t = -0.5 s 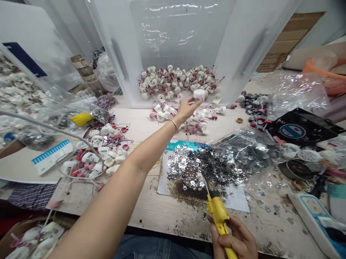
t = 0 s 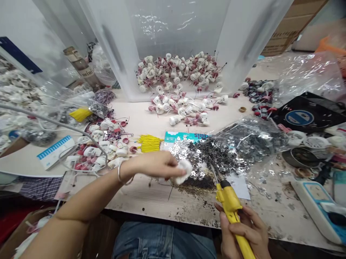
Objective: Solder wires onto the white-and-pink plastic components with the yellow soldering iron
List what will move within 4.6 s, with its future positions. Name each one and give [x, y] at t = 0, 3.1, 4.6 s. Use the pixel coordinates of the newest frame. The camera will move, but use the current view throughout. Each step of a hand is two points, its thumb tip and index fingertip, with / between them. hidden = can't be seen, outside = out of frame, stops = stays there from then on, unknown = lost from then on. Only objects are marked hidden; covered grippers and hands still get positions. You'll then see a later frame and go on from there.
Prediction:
yellow soldering iron: [230, 205] [213, 214] [211, 215]
white plastic component with wires: [183, 171] [184, 190] [184, 196]
left hand: [187, 175]/[172, 183] [185, 208]/[181, 191] [181, 177]/[180, 182]
right hand: [216, 214]/[227, 230] [205, 220]/[204, 216] [218, 230]/[213, 212]

